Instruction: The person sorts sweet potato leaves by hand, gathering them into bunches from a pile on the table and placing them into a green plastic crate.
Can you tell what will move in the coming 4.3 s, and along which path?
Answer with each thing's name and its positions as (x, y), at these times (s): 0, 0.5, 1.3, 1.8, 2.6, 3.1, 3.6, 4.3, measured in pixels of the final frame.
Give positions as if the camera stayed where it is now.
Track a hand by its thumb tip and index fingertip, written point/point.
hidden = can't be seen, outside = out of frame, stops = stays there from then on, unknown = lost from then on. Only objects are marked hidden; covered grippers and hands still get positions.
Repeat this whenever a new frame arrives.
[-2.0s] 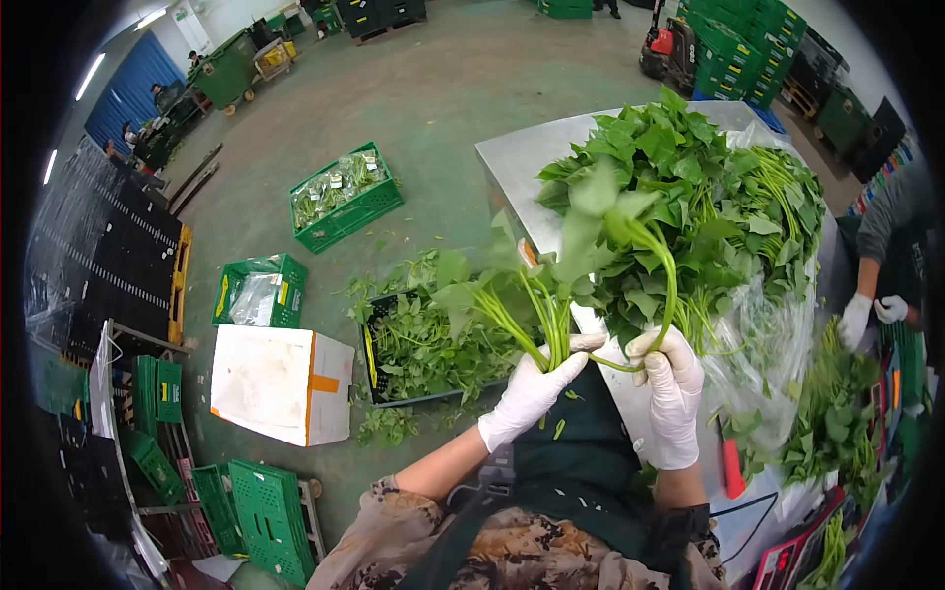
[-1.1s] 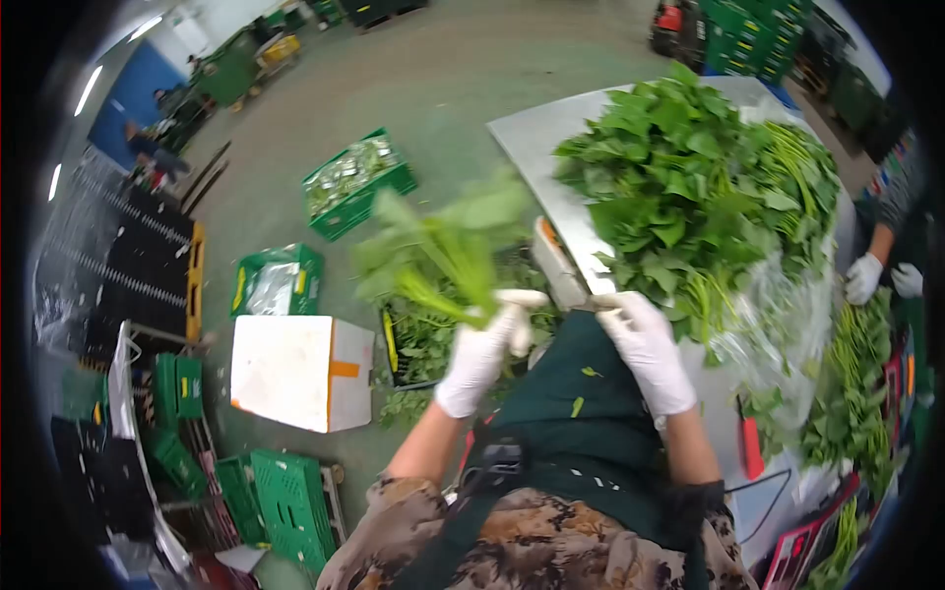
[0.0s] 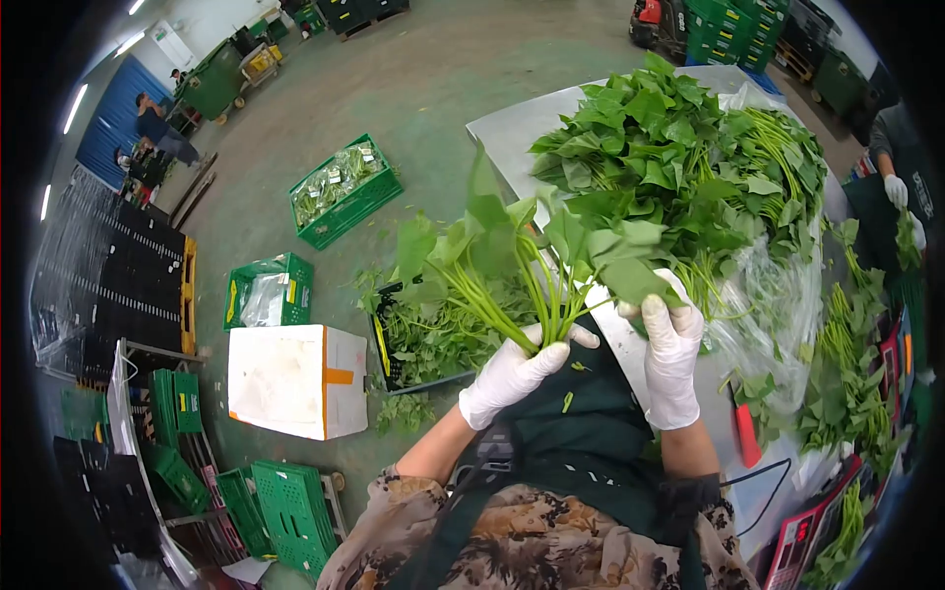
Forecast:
bunch of sweet potato leaves: (509, 277) (491, 276) (465, 263) (453, 304) (567, 346) (500, 301) (503, 292) (484, 296)
leafy sweet potato sprig: hidden hidden hidden hidden (719, 236) (638, 241) (526, 305) hidden
single sweet potato leaf: (635, 280) (602, 353) hidden hidden hidden hidden hidden hidden
single sweet potato leaf: hidden hidden hidden hidden hidden hidden (544, 355) (586, 334)
left hand: (573, 347)/(583, 344) (560, 331)/(568, 330) (554, 319)/(555, 325) (506, 324)/(519, 320) (593, 400)/(602, 407) (570, 314)/(585, 316) (578, 320)/(598, 303) (565, 313)/(579, 308)
right hand: (644, 297)/(632, 278) (608, 363)/(591, 354) (549, 366)/(549, 356) (593, 329)/(593, 316) (738, 285)/(728, 286) (672, 295)/(665, 293) (599, 336)/(607, 321) (603, 335)/(609, 324)

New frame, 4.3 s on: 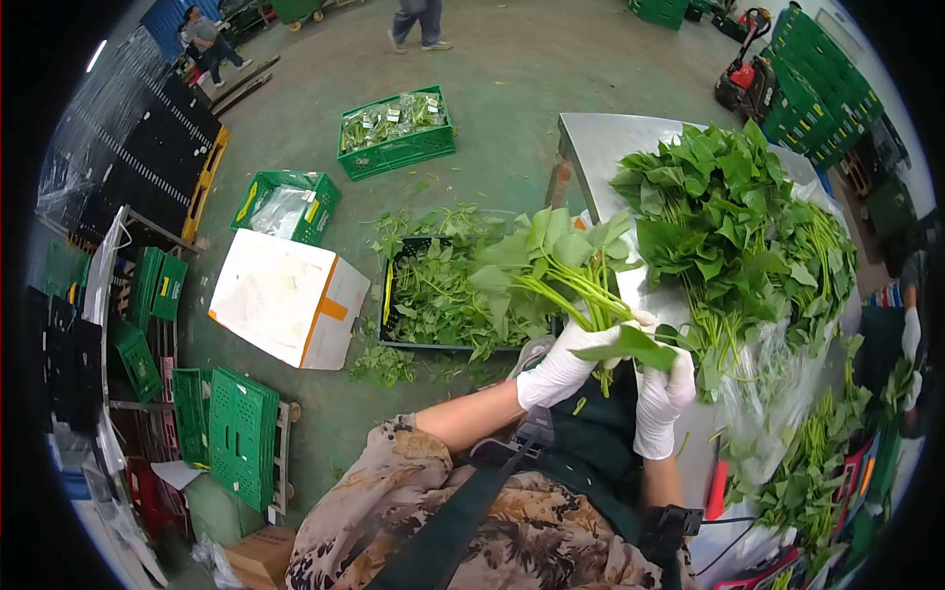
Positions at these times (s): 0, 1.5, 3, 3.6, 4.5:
bunch of sweet potato leaves: (561, 280) (505, 256) (560, 292) stops
left hand: (635, 322)/(643, 322) (585, 307)/(600, 305) (610, 369)/(618, 366) (607, 363)/(616, 362) (572, 296)/(584, 300)
right hand: (646, 354)/(656, 346) (619, 328)/(619, 322) (640, 319)/(648, 302) (632, 330)/(633, 303) (732, 362)/(741, 359)

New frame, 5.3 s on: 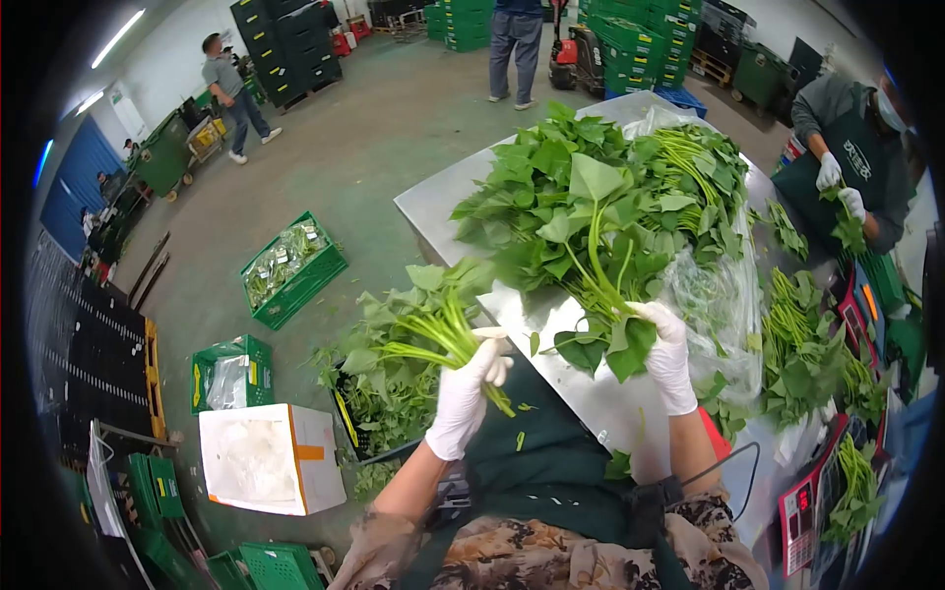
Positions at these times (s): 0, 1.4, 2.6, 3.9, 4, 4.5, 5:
bunch of sweet potato leaves: (436, 327) (382, 353) (414, 341) (439, 320) (431, 305) (372, 307) (371, 316)
long-stemmed sweet potato sprig: (602, 258) (454, 221) hidden hidden hidden hidden hidden
large-leaved sweet potato sprig: hidden hidden hidden (581, 235) (551, 235) (466, 266) (452, 283)
left hand: (490, 339)/(501, 332) (441, 353)/(451, 343) (442, 349)/(453, 337) (495, 328)/(503, 324) (486, 313)/(495, 309) (436, 317)/(433, 310) (429, 334)/(426, 337)
right hand: (629, 325)/(624, 307) (505, 319)/(490, 321) (523, 373)/(519, 367) (611, 307)/(600, 306) (589, 314)/(580, 313) (487, 340)/(477, 341) (492, 364)/(486, 358)

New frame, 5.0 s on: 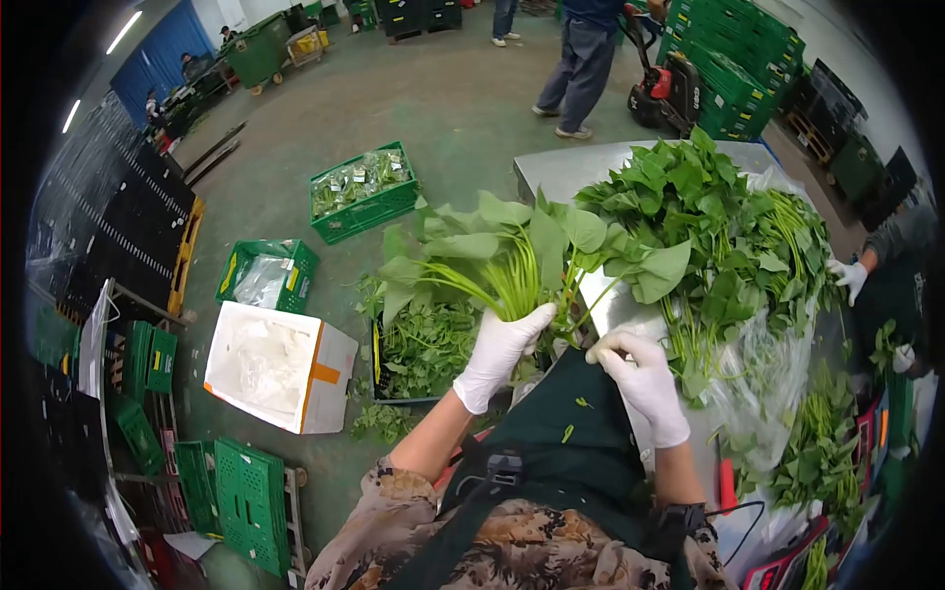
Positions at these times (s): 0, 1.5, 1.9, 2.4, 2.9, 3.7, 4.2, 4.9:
bunch of sweet potato leaves: (495, 265) (514, 286) (508, 284) (491, 290) (477, 283) (485, 281) (477, 282) (480, 270)
large-leaved sweet potato sprig: (591, 263) (611, 280) (618, 273) (571, 249) (559, 247) (563, 250) (552, 246) (562, 250)
left hand: (552, 304)/(544, 306) (565, 325)/(556, 326) (546, 314)/(545, 315) (544, 302)/(541, 305) (521, 285)/(522, 294) (526, 285)/(537, 287) (519, 282)/(527, 287) (524, 289)/(530, 286)
right hand: (599, 354)/(594, 347) (626, 305)/(637, 291) (682, 293)/(695, 281) (564, 333)/(576, 306) (576, 363)/(577, 354) (573, 356)/(573, 328) (592, 339)/(599, 330) (571, 350)/(560, 342)

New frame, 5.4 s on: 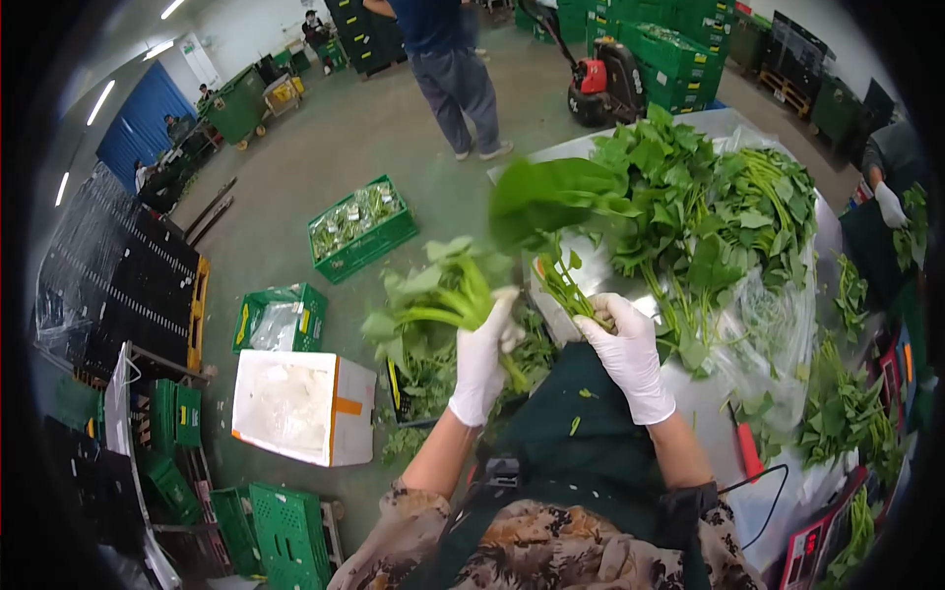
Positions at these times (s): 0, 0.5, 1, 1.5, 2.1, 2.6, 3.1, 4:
bunch of sweet potato leaves: (446, 299) (457, 294) (440, 281) (443, 280) (430, 284) (452, 269) (415, 271) (462, 286)
large-leaved sweet potato sprig: (554, 229) (512, 260) hidden hidden hidden hidden hidden hidden
left hand: (505, 297)/(515, 299) (510, 297)/(507, 304) (466, 289)/(480, 289) (483, 299)/(485, 299) (460, 297)/(468, 295) (489, 291)/(494, 291) (455, 282)/(460, 281) (472, 295)/(476, 300)
right hand: (582, 321)/(593, 311) (557, 347)/(564, 322) (544, 330)/(540, 311) (520, 329)/(525, 312) (537, 325)/(544, 282) (565, 332)/(565, 332) (553, 372)/(543, 329) outside/(719, 589)

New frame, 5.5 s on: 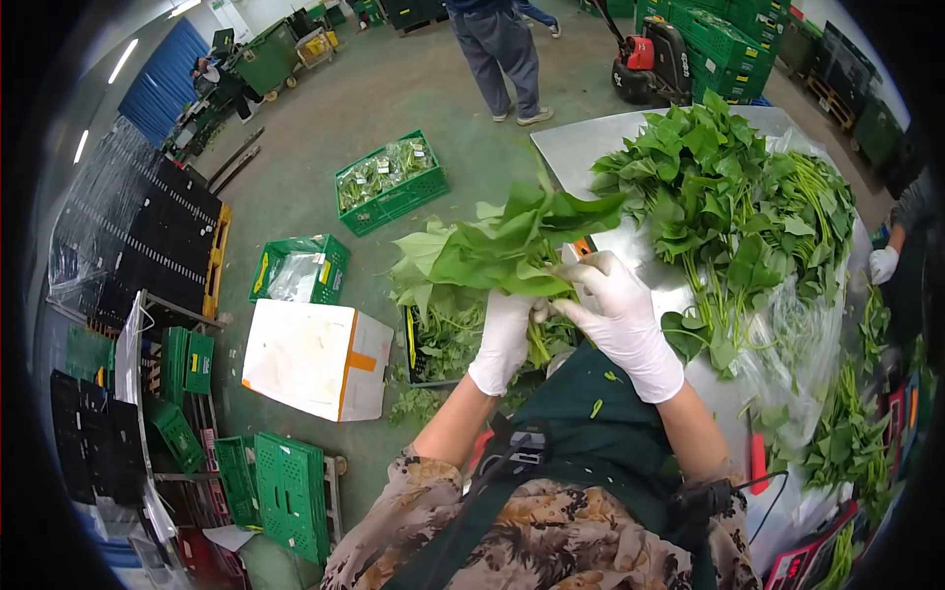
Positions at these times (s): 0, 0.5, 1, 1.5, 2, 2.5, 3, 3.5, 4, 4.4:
bunch of sweet potato leaves: (487, 258) (484, 249) (497, 257) (476, 275) (502, 281) (514, 289) (519, 284) (540, 283) stops
large-leaved sweet potato sprig: hidden (523, 224) (543, 235) (637, 196) (591, 210) (541, 246) hidden hidden hidden hidden
left hand: (540, 280)/(541, 279) (520, 260)/(533, 267) (544, 276)/(542, 291) (524, 279)/(538, 280) (556, 289)/(571, 279) (546, 298)/(571, 280) (522, 296)/(570, 278) (519, 289)/(576, 276) (520, 289)/(582, 276) (526, 291)/(581, 269)
right hand: (569, 302)/(567, 273) (599, 309)/(595, 295) (589, 323)/(595, 303) (646, 278)/(621, 279) (607, 313)/(587, 311) (588, 332)/(576, 342) (590, 327)/(581, 352) (596, 324)/(587, 349) (601, 322)/(586, 342) (604, 319)/(588, 338)

